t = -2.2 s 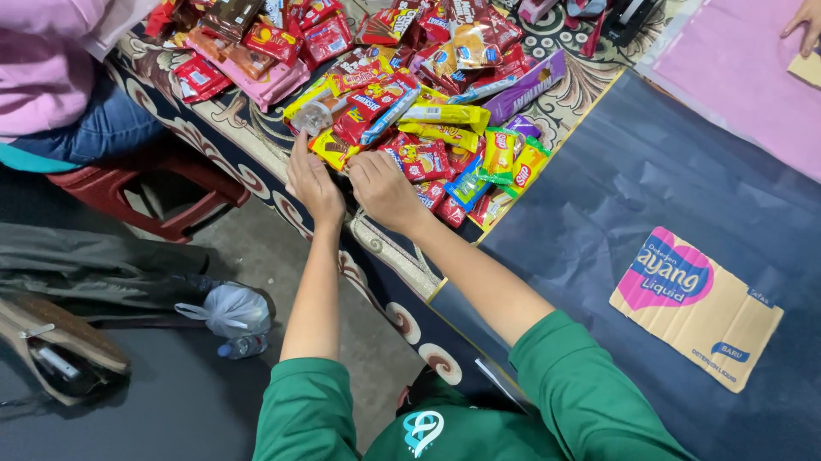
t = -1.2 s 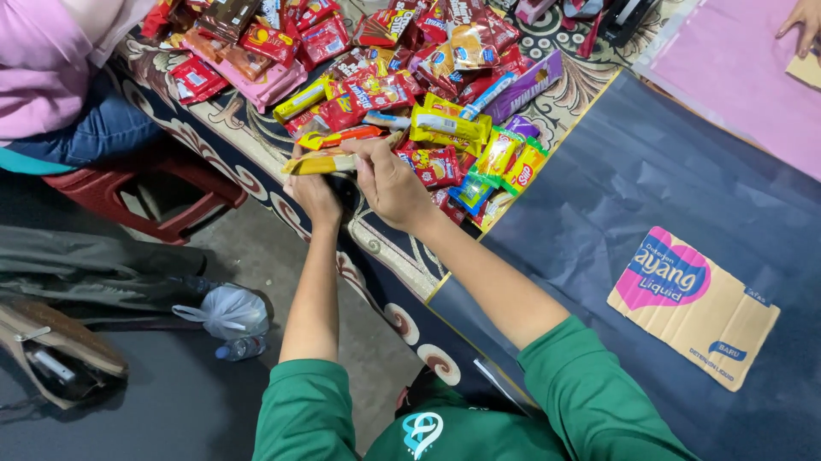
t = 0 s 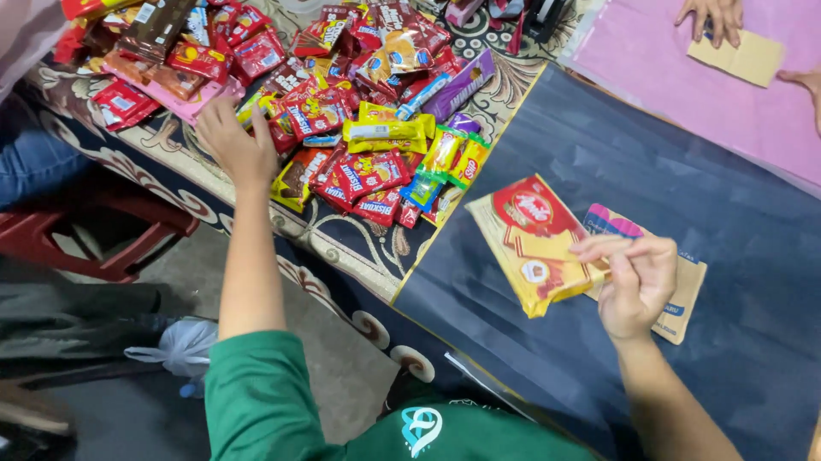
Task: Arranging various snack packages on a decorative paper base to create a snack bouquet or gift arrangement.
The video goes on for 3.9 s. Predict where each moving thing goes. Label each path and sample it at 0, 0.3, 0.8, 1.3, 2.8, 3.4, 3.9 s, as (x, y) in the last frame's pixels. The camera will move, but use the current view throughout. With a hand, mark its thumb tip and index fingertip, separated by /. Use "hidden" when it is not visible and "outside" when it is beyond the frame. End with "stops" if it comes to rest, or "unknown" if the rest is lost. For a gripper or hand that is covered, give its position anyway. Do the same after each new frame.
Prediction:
red and gold Apilo wafer pack: (535, 243) (557, 299) (538, 298) (525, 291) (656, 254) (640, 260) (651, 264)
left hand: (253, 104)/(241, 104) (260, 67)/(251, 75) (306, 87)/(286, 80) (308, 63)/(291, 53) (596, 197)/(600, 192) (592, 212)/(602, 202) (618, 236)/(615, 196)
right hand: (621, 253)/(629, 256) (632, 320)/(639, 322) (586, 324)/(600, 324) (559, 320)/(569, 307) (714, 259)/(727, 246) (683, 262)/(715, 244) (660, 303)/(714, 245)

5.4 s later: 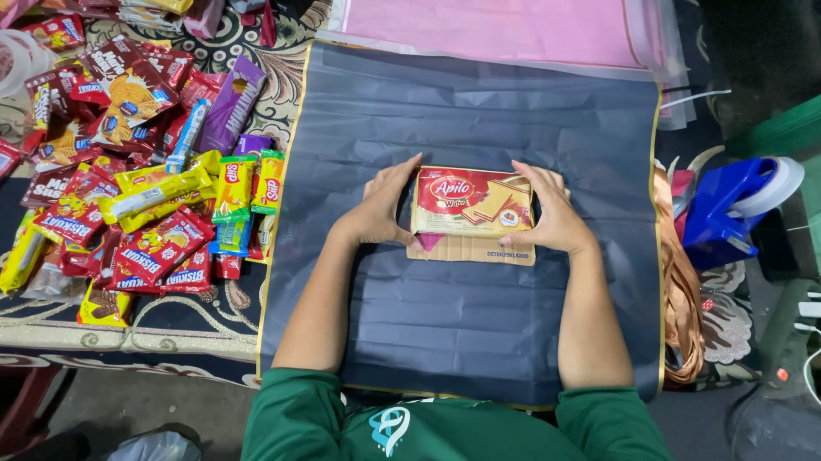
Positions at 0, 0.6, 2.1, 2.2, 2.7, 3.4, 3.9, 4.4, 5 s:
left hand: (417, 257)/(417, 156) (420, 248)/(422, 158) (421, 245)/(424, 163) (422, 245)/(423, 162) (421, 252)/(424, 162) (419, 252)/(424, 162) (428, 236)/(424, 161) (429, 232)/(427, 162) (441, 245)/(443, 171)
right hand: (502, 249)/(513, 162) (507, 251)/(517, 163) (507, 252)/(515, 170) (507, 253)/(514, 170) (508, 251)/(515, 169) (508, 249)/(514, 169) (506, 244)/(518, 166) (501, 229)/(504, 181) (500, 234)/(503, 179)

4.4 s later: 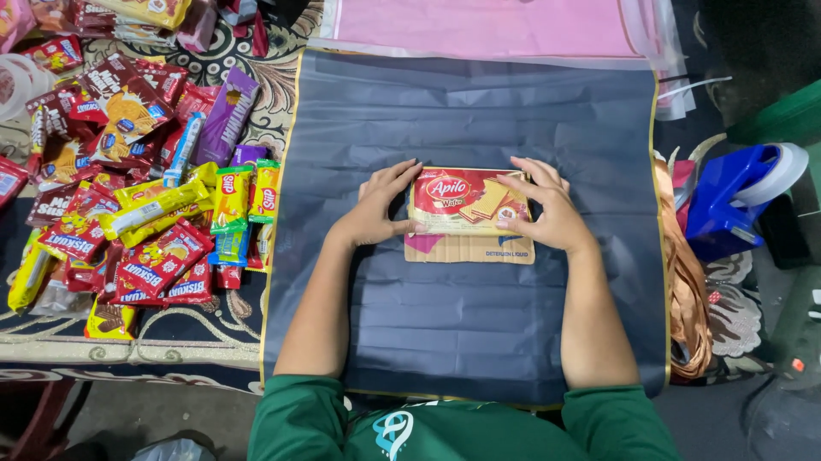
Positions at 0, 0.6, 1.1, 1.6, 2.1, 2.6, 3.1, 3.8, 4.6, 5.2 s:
long purple snack pack: (227, 118) (227, 118) (227, 118) (227, 118) (227, 118) (227, 118) (227, 118) (227, 118) (227, 118) (222, 100)
left hand: (425, 235)/(421, 165) (438, 248)/(437, 173) (447, 234)/(445, 174) (451, 224)/(456, 185) (450, 226)/(453, 181) (446, 221)/(451, 185) (446, 224)/(451, 184) (302, 240)/(294, 218) (214, 292)/(221, 292) (224, 282)/(225, 280)
right hand: (499, 229)/(500, 181) (498, 234)/(498, 178) (495, 240)/(498, 175) (488, 225)/(487, 187) (489, 226)/(487, 186) (489, 227)/(487, 186) (462, 224)/(460, 210) (460, 215)/(457, 203) (245, 186)/(225, 174) (206, 148)/(183, 158)

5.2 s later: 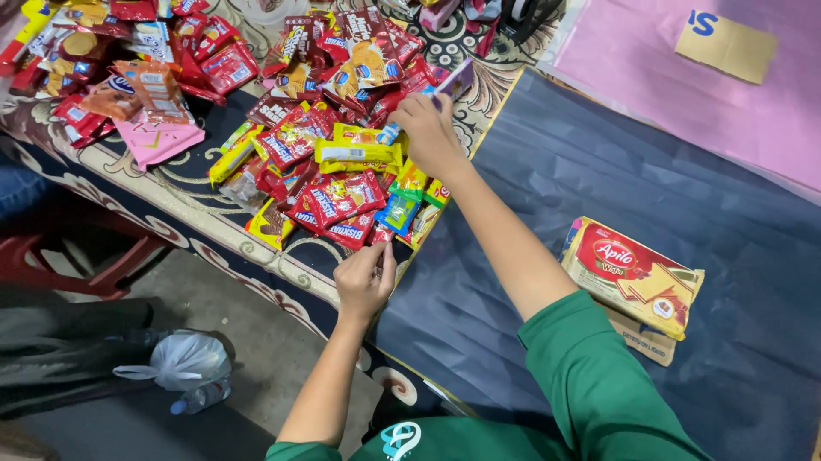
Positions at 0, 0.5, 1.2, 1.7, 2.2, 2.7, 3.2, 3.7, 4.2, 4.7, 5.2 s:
blue and purple Slai O'lai pack: (409, 190) (409, 190) (409, 190) (409, 190) (409, 190) (426, 177) (464, 157) (589, 243) (616, 328) (626, 329) (628, 333)
long purple snack pack: (446, 87) (422, 110) (438, 114) (439, 113) (445, 110) stops
slim light blue snack bar: (398, 123) (438, 131) stops
left hand: (388, 247)/(389, 246) (393, 247)/(391, 248) (392, 245)/(392, 248) (395, 244)/(395, 241) (402, 241)/(402, 226) (405, 243)/(401, 226) (404, 241)/(398, 229) (415, 236)/(409, 229) (545, 309)/(547, 275) (549, 312)/(559, 282) (565, 323)/(571, 289)
right hand: (413, 123)/(392, 122) (412, 98)/(407, 99) (405, 85)/(428, 62) (462, 102)/(466, 102) (449, 141)/(457, 141) (445, 129)/(456, 127) (503, 115)/(502, 97) (645, 254)/(658, 218) (661, 360)/(675, 331) (648, 365)/(696, 341) (647, 364)/(690, 345)

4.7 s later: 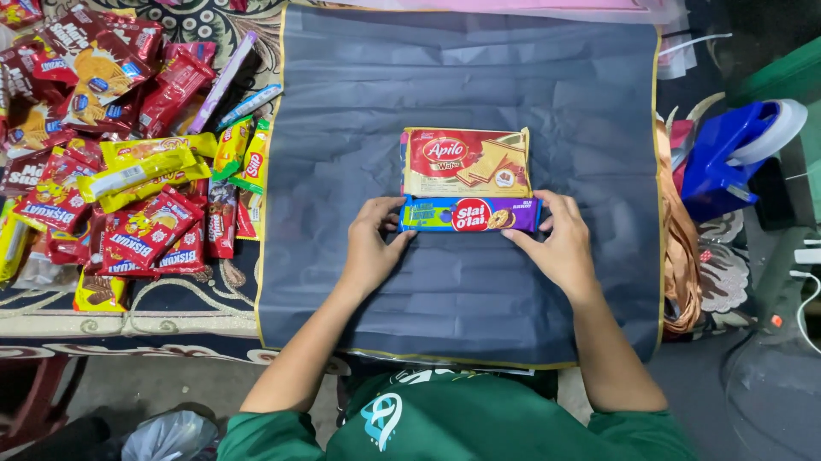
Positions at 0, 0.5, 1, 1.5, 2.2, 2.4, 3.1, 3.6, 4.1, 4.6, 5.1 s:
left hand: (409, 233)/(404, 200) (421, 235)/(409, 203) (423, 238)/(399, 184) (418, 242)/(406, 180) (416, 237)/(407, 172) (421, 237)/(412, 187) (413, 199)/(404, 198) (447, 240)/(450, 214) stops
right hand: (511, 234)/(538, 194) (509, 234)/(533, 200) (507, 231)/(523, 205) (495, 241)/(511, 198) (456, 239)/(452, 186) (456, 238)/(453, 188) (455, 238)/(451, 188) (458, 241)/(452, 187) (523, 171)/(533, 136) (511, 180)/(519, 140) (499, 236)/(497, 158)

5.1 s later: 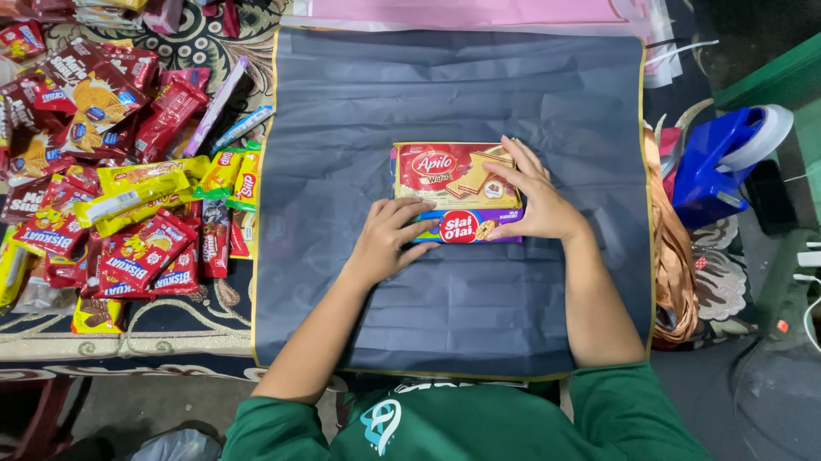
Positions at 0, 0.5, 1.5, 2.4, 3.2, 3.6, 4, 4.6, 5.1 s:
blue and purple Slai O'lai pack: (458, 227) (457, 229) (392, 258) (352, 255) stops
red Ritz cracker pack: (171, 120) (171, 120) (171, 120) (160, 122) (160, 105) (325, 160) (394, 204) (405, 263) (369, 213)
left hand: (439, 244)/(437, 224) (367, 193)/(367, 182) (292, 218)/(291, 210) (212, 263)/(217, 259) (213, 262)/(212, 255) (248, 219)/(204, 191) (340, 201)/(346, 203) (416, 214)/(410, 217) (316, 201)/(315, 200)
right hand: (488, 244)/(484, 167) (461, 265)/(460, 218) (379, 281)/(372, 253) (186, 101)/(154, 89) (201, 90)/(189, 75) (354, 145)/(354, 121) (446, 190)/(441, 174) (408, 197)/(404, 190) (405, 227)/(397, 192)

